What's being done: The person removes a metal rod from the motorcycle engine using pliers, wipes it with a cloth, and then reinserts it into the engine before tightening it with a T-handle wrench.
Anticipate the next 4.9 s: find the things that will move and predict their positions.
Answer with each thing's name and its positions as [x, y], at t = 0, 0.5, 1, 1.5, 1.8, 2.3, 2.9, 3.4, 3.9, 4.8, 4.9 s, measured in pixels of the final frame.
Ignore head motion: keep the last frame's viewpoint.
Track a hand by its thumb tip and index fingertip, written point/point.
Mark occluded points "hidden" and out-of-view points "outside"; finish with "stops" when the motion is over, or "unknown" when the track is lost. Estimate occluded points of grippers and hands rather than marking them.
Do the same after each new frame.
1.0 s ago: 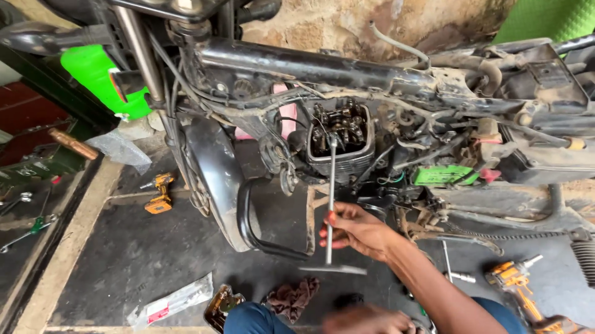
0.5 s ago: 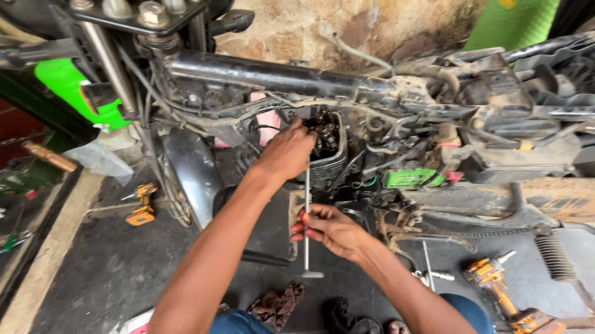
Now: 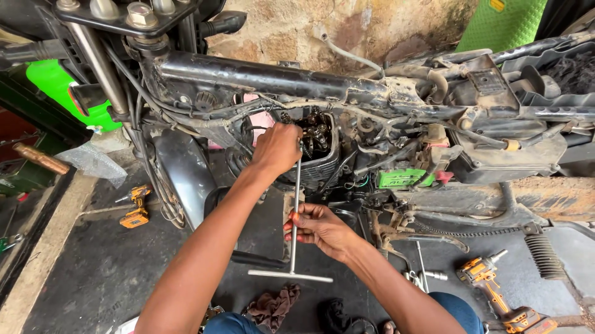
left hand: [291, 148]/[298, 139] [301, 142]/[293, 130] [299, 140]/[293, 123] [301, 147]/[300, 140] [305, 168]/[290, 170] [302, 160]/[307, 165] [301, 161]/[309, 168] [303, 160]/[308, 167] [308, 163]/[307, 167] [294, 156]/[304, 137] [295, 155]/[304, 135]
right hand: [293, 217]/[292, 219] [289, 219]/[287, 220] [293, 213]/[292, 215] [293, 210]/[291, 211] [296, 205]/[285, 206] [297, 222]/[283, 223] [294, 231]/[288, 229] [298, 232]/[289, 228] [296, 228]/[292, 223] stops

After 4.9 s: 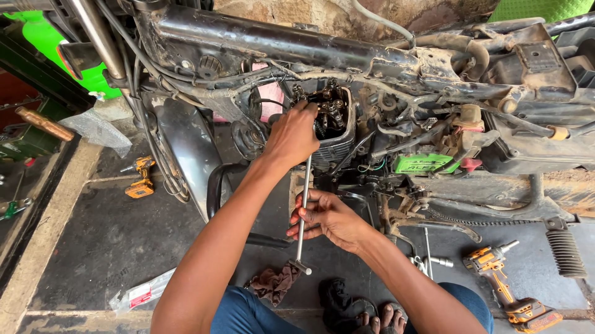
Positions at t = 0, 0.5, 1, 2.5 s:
metal T-handle socket wrench: [306, 192] [304, 192] [303, 193] [301, 251]
left hand: [301, 135]/[311, 112] [305, 133]/[312, 117] [303, 131]/[311, 117] [250, 210]/[252, 203]
right hand: [297, 211]/[298, 209] [297, 209]/[296, 208] [296, 210]/[298, 210] [305, 270]/[303, 268]

